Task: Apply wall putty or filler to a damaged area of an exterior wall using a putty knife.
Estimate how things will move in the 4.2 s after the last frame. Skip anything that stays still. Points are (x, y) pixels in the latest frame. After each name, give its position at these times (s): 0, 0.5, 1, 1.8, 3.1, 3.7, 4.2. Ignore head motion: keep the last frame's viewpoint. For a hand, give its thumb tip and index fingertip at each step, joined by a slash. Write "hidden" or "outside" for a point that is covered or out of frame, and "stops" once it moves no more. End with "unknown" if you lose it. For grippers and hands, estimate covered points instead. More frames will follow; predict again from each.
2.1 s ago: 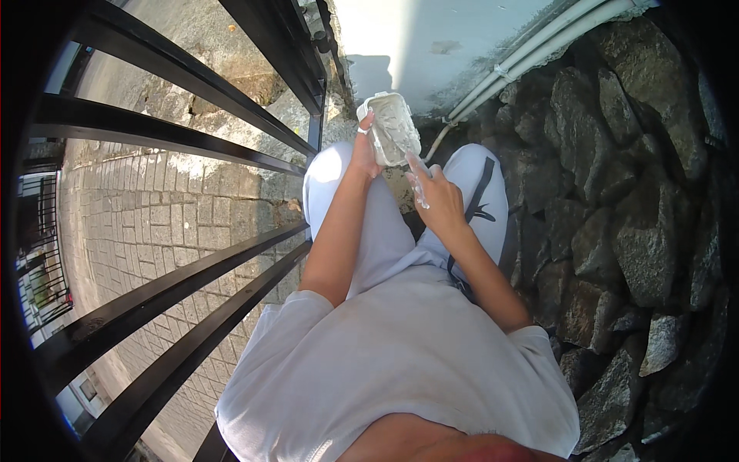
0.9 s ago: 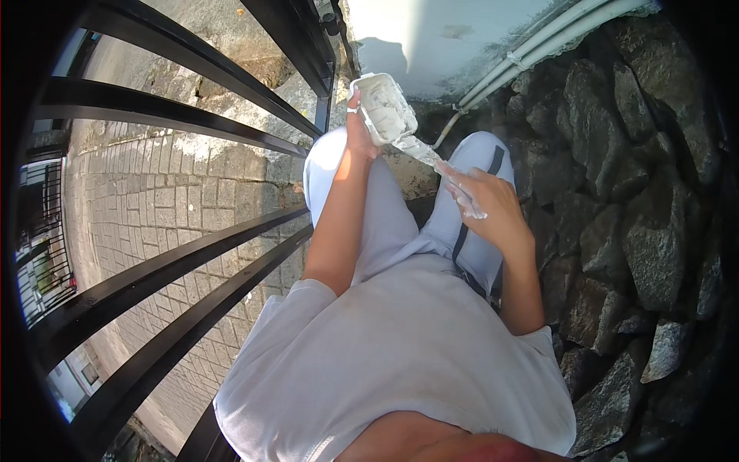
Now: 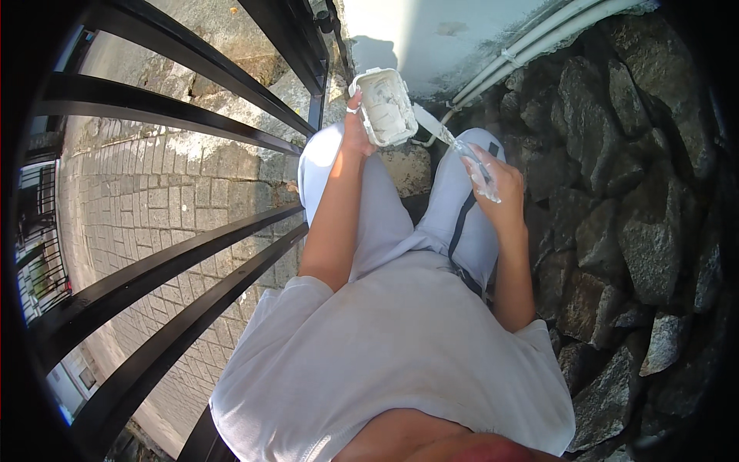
white plastic tub of putty: (385, 107) (390, 115) (379, 108) (374, 111) stops
putty knife with blue handle: (449, 140) (450, 154) (440, 153) (434, 142) (459, 127) (439, 146) (456, 129)
left hand: (353, 89)/(385, 81) (375, 101)/(387, 93) (362, 95)/(371, 90) (347, 93)/(375, 85) (333, 98)/(364, 81) stops
right hand: (470, 161)/(473, 149) (468, 163)/(465, 157) (461, 159)/(457, 160) (449, 162)/(451, 151) (481, 143)/(474, 145) (458, 163)/(460, 156) (471, 152)/(472, 146)

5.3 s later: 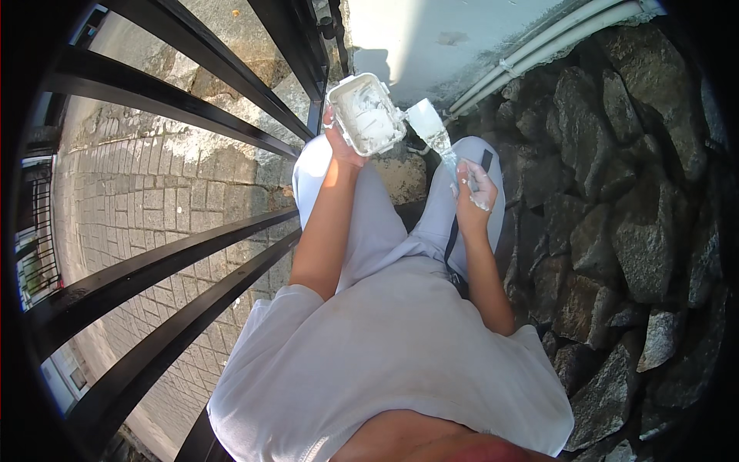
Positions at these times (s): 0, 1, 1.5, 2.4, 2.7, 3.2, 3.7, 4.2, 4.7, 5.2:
white plastic tub of putty: (366, 114) (376, 118) (372, 111) (337, 116) stops
putty knife with blue handle: (442, 146) (441, 150) (447, 137) (393, 77) (386, 66) (384, 76) (367, 75) (391, 69) (397, 65) (395, 54)
left hand: (326, 105)/(361, 84) (355, 110)/(365, 93) (344, 104)/(363, 91) (294, 118)/(319, 92) stops
right hand: (458, 166)/(456, 162) (451, 167)/(450, 162) (465, 159)/(456, 163) (413, 93)/(406, 75) (415, 82)/(393, 65) (403, 93)/(396, 73) (380, 108)/(379, 77) (404, 82)/(403, 64) (415, 75)/(424, 70) (408, 61)/(420, 56)

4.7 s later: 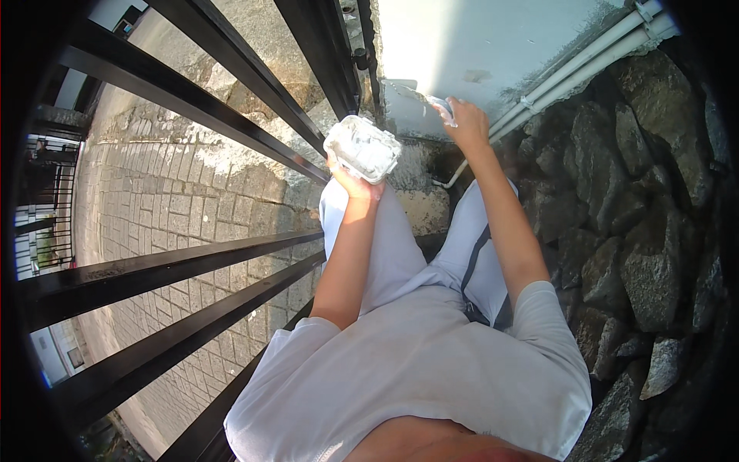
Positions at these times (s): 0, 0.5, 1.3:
right hand: (442, 110)/(451, 105) (436, 97)/(447, 92) (423, 94)/(436, 89)

